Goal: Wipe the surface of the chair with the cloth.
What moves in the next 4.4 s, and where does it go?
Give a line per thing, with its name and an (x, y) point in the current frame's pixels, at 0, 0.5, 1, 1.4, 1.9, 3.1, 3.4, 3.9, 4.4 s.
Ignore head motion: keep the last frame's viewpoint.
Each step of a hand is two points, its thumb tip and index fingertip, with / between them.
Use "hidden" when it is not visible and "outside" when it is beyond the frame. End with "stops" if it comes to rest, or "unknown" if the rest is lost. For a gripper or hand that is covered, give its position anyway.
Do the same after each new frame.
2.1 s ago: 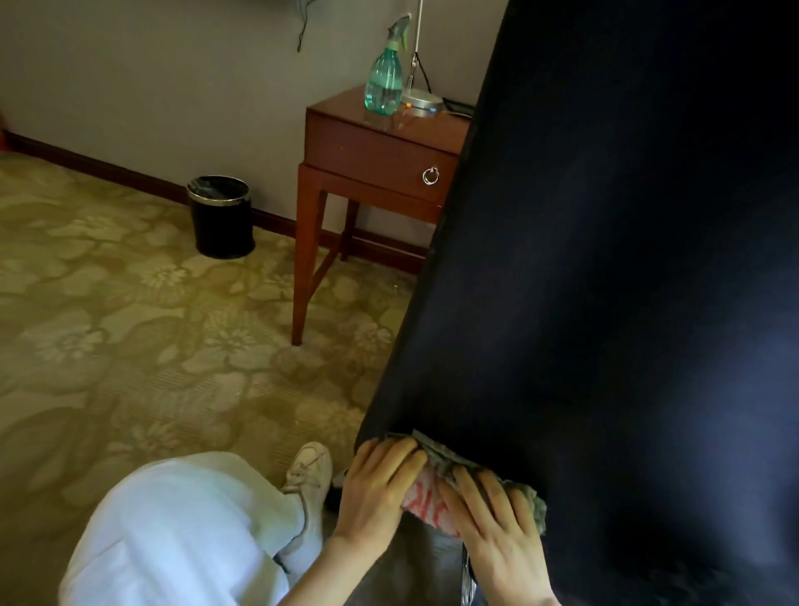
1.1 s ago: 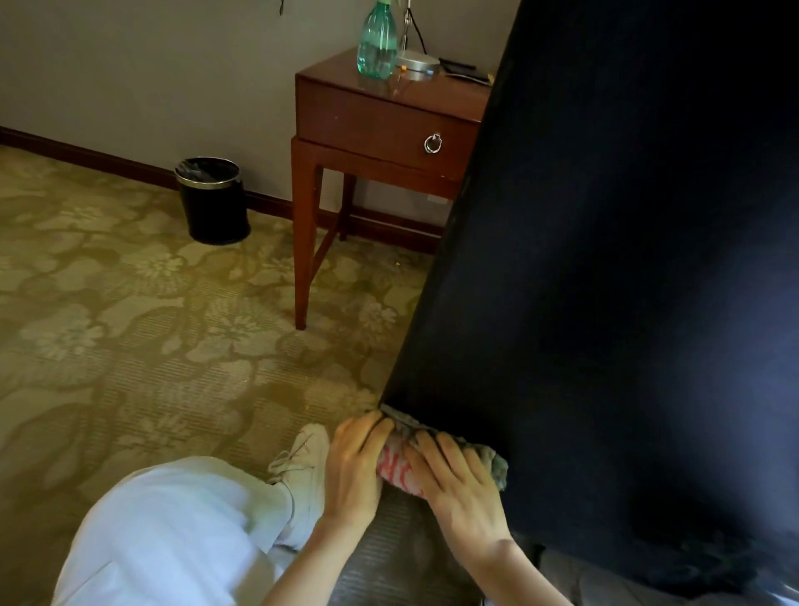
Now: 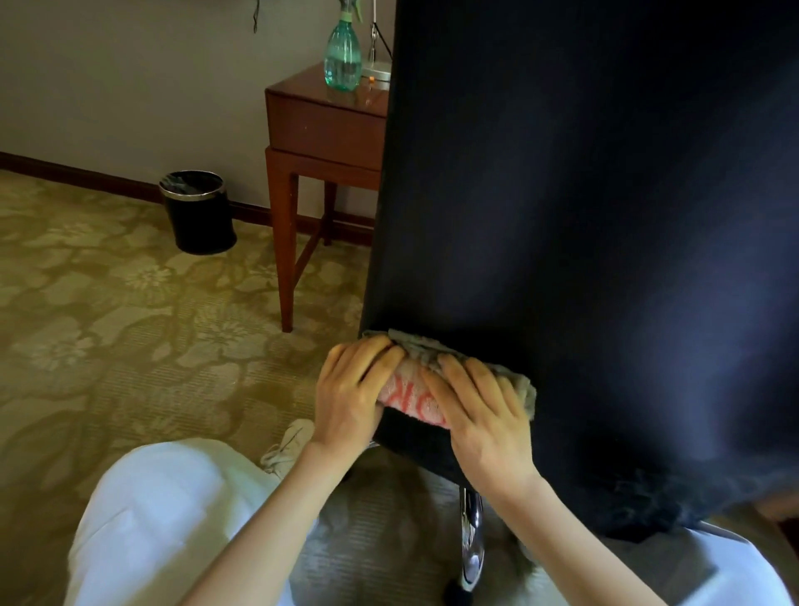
folded gray-green and white cloth with red OK lettering: (424, 382) (383, 441) (381, 446) (534, 418) (549, 457) outside (699, 487) (587, 523) outside
black leather swivel office chair: (587, 269) (545, 276) (549, 278) (601, 228) (577, 226) (683, 239) (628, 247) (563, 267) (671, 275)
left hand: (388, 367)/(393, 347) (361, 450)/(366, 421) (358, 453)/(367, 427) (496, 405)/(509, 381) (506, 438)/(522, 428) outside (664, 462)/(681, 454) (563, 512)/(581, 499) outside
right hand: (455, 396)/(435, 363) (399, 462)/(388, 431) (393, 462)/(386, 437) (575, 437)/(558, 406) (584, 464)/(566, 439) outside (737, 488)/(706, 461) (602, 533)/(581, 517) outside

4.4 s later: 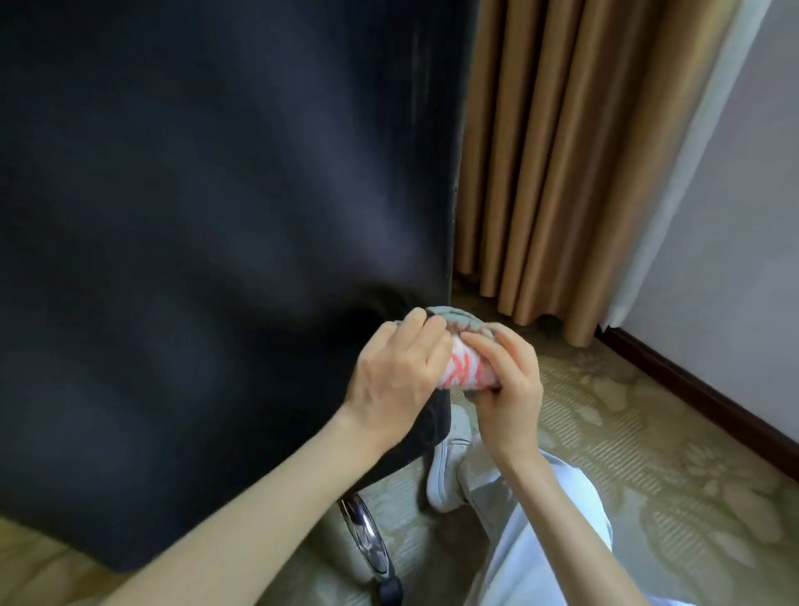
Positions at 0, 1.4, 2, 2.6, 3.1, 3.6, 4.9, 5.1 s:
folded gray-green and white cloth with red OK lettering: (462, 354) (354, 470) (471, 397) (287, 525) (229, 480) (286, 329) (435, 352) (423, 402)
black leather swivel office chair: (225, 269) (219, 257) (276, 248) (203, 273) (143, 258) (78, 260) (188, 233) (204, 244)
left hand: (428, 347)/(438, 337) (292, 499)/(320, 466) (451, 378)/(450, 380) (245, 526)/(266, 508) (172, 485)/(204, 455) (204, 324)/(243, 307) (394, 346)/(409, 339) (390, 404)/(398, 402)
right hand: (471, 367)/(468, 335) (355, 484)/(350, 455) (460, 406)/(462, 377) (286, 544)/(285, 506) (259, 494)/(235, 449) (346, 323)/(319, 287) (444, 354)/(436, 328) (432, 410)/(416, 379)

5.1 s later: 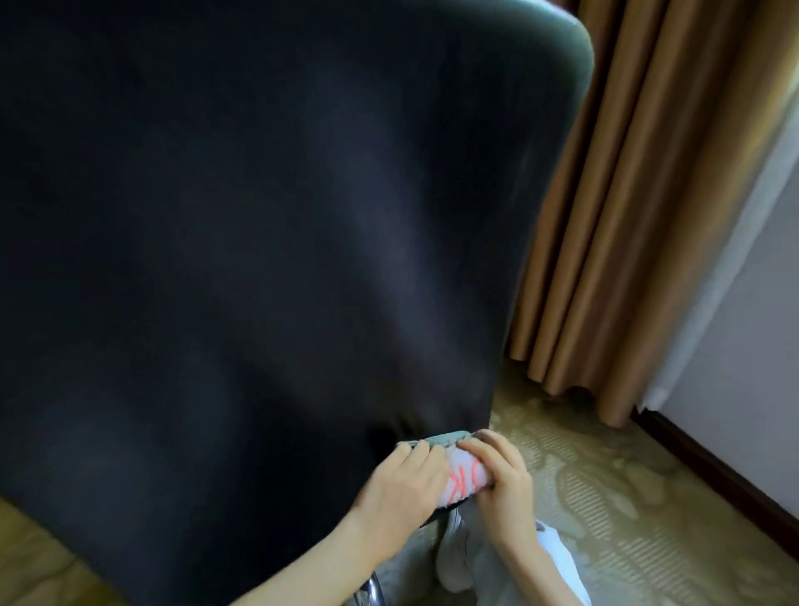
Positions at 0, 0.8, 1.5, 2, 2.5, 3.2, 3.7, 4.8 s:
folded gray-green and white cloth with red OK lettering: (461, 469) (389, 302) (602, 57) (444, 382) (178, 57) (248, 517) outside outside
black leather swivel office chair: (275, 287) (174, 337) (226, 313) (227, 308) (141, 376) (279, 321) (35, 395) (28, 326)
left hand: (429, 466)/(436, 464) (307, 275)/(344, 286) (524, 36)/(534, 36) (403, 369)/(411, 376) (27, 44)/outside (197, 516)/(220, 508) outside outside
right hand: (468, 479)/(456, 442) (419, 291)/(413, 257) (600, 32)/(609, 1) (446, 393)/(444, 353) outside (304, 492)/(276, 467) outside outside

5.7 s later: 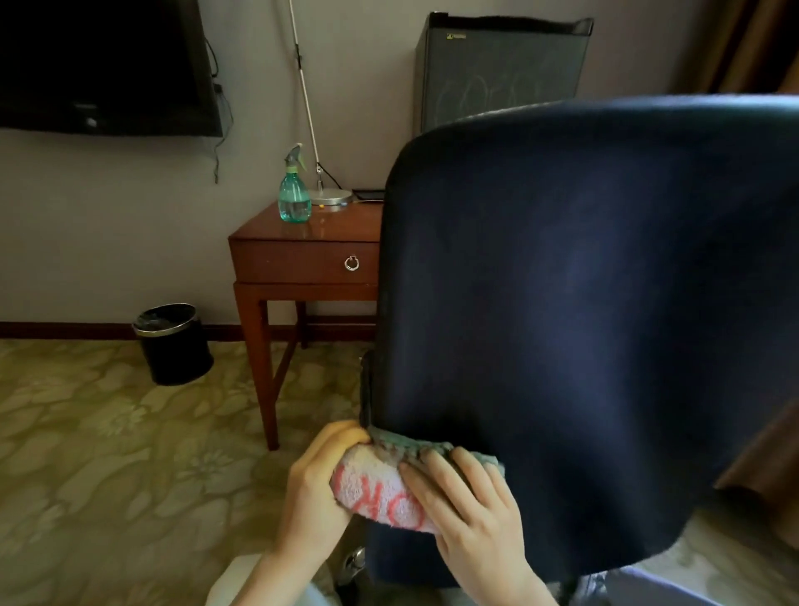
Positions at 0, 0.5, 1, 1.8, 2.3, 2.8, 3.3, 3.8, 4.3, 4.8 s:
folded gray-green and white cloth with red OK lettering: (387, 481) hidden hidden outside (791, 504) (728, 395) (679, 481) (728, 382) (686, 465) (745, 370)
black leather swivel office chair: (568, 337) hidden hidden (688, 375) (673, 382) (664, 386) (636, 367) (669, 356) stops

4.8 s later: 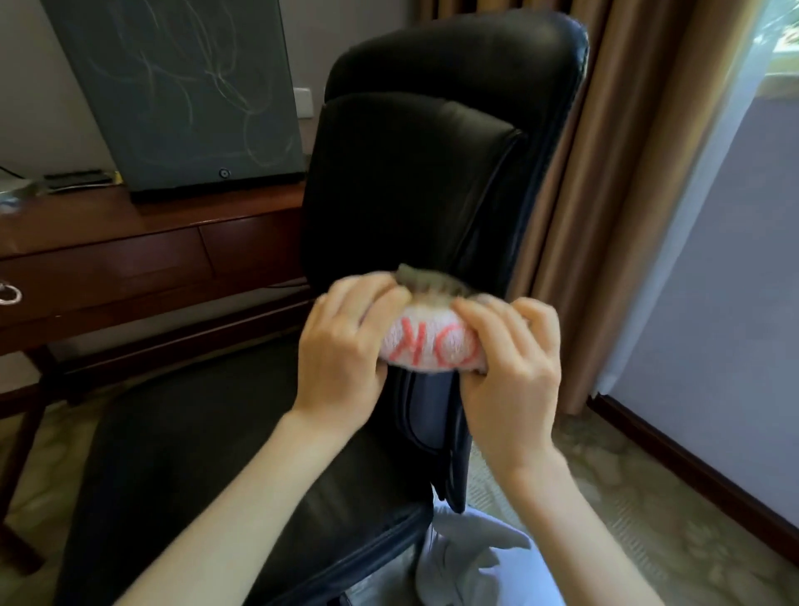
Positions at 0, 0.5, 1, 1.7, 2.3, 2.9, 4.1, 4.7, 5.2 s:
folded gray-green and white cloth with red OK lettering: (431, 326) (436, 420) (439, 325) (450, 236) (434, 390) (457, 252) (438, 386) (430, 476) (463, 262)
left hand: (368, 330)/(395, 291) (387, 415)/(413, 388) (379, 338)/(401, 301) (390, 241)/(406, 208) (388, 420)/(408, 380) (407, 270)/(417, 235) (386, 391)/(405, 366) (396, 476)/(412, 458) (388, 290)/(411, 253)
right hand: (489, 330)/(470, 300) (469, 426)/(456, 392) (486, 342)/(473, 300) (486, 236)/(486, 199) (471, 403)/(459, 364) (491, 257)/(488, 220) (484, 374)/(470, 362) (456, 499)/(446, 467) (497, 245)/(497, 225)

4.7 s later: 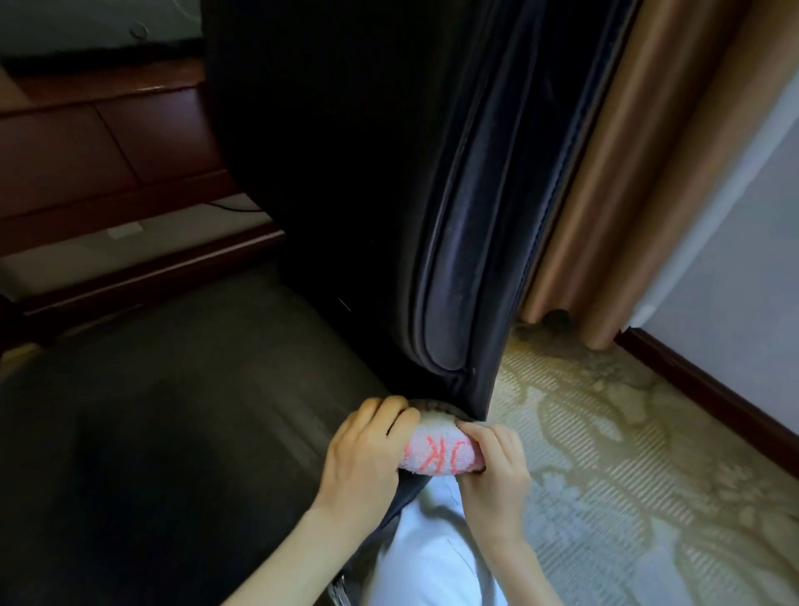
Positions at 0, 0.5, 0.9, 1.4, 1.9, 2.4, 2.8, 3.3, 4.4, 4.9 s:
folded gray-green and white cloth with red OK lettering: (438, 442) (542, 24) (460, 291) (429, 449) (402, 502) outside (460, 462) outside outside outside
left hand: (392, 451)/(414, 423) (343, 109)/outside (343, 344)/(396, 278) (352, 469)/(399, 438) (341, 507)/(392, 486) outside (412, 454)/(445, 439) outside outside outside
right hand: (470, 464)/(458, 428) outside (526, 301)/(507, 260) (472, 474)/(455, 429) (413, 547)/(421, 497) outside (472, 489)/(470, 450) outside outside outside

